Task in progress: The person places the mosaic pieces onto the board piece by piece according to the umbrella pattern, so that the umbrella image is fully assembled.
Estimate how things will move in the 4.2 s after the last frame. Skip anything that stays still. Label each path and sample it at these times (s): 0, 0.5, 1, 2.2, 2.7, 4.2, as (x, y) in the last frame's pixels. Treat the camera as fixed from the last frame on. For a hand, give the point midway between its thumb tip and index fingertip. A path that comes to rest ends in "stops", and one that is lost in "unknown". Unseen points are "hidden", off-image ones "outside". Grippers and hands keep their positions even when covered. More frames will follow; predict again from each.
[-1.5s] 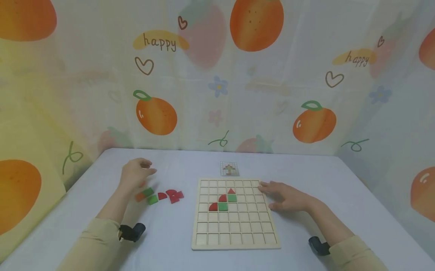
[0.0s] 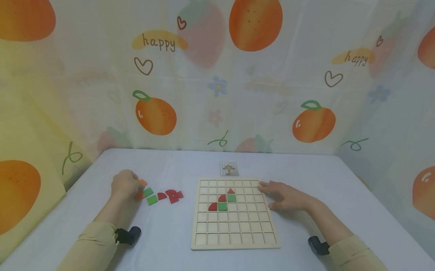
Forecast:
orange square tile: (143, 183) (149, 180) (171, 176) (230, 204) stops
left hand: (135, 185) (143, 178) (167, 174) (226, 199) (229, 203) (217, 199)

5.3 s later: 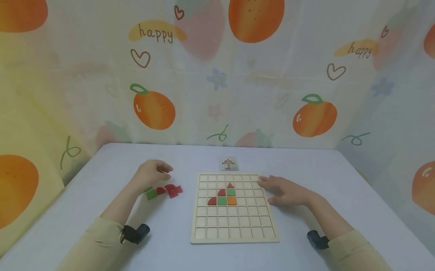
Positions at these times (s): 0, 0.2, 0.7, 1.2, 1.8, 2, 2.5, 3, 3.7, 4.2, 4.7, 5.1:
green square tile: (148, 187) (148, 187) (148, 187) (148, 187) (148, 187) (148, 187) (148, 187) hidden hidden (148, 186) (153, 183) (191, 179)
left hand: (168, 173) (149, 175) (141, 183) (142, 184) (142, 186) (142, 186) (142, 186) (152, 183) (151, 185) (144, 185) (148, 181) (187, 177)

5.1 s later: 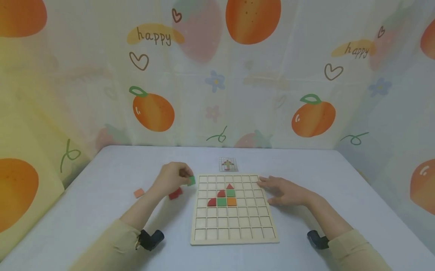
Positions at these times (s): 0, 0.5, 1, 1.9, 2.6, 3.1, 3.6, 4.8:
green square tile: (191, 181) (224, 186) (240, 194) (242, 201) stops
left hand: (187, 179) (221, 184) (236, 191) (239, 197) (230, 181) (185, 169) (169, 187) (165, 191)

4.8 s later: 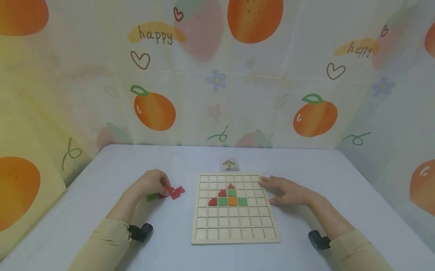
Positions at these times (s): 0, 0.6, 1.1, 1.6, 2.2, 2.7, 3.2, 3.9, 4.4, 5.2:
red quarter-circle tile: (169, 189) (176, 182) (207, 180) (238, 186) (242, 193) stops
left hand: (166, 191) (177, 182) (207, 180) (234, 184) (239, 189) (239, 190) (234, 180) (181, 185) (179, 189) (176, 184)

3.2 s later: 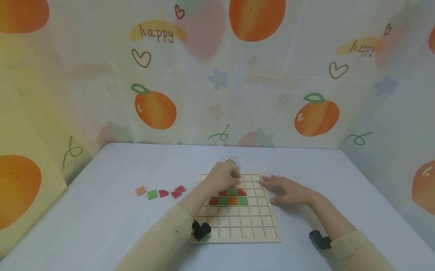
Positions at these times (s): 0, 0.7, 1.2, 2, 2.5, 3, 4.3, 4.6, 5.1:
red quarter-circle tile: (180, 189) (180, 189) (180, 189) (182, 186) (186, 181) (204, 185) (253, 199) stops
left hand: (235, 180) (182, 184) (179, 188) (177, 183) (186, 178) (203, 182) (249, 196) stops

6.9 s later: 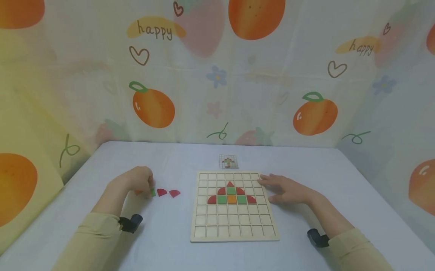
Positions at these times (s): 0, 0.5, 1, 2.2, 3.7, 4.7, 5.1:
lime green square tile: (152, 193) (154, 192) (161, 187) (220, 195) (233, 209) stops
left hand: (148, 191) (149, 192) (158, 189) (217, 192) (229, 206) (186, 181) (148, 180)

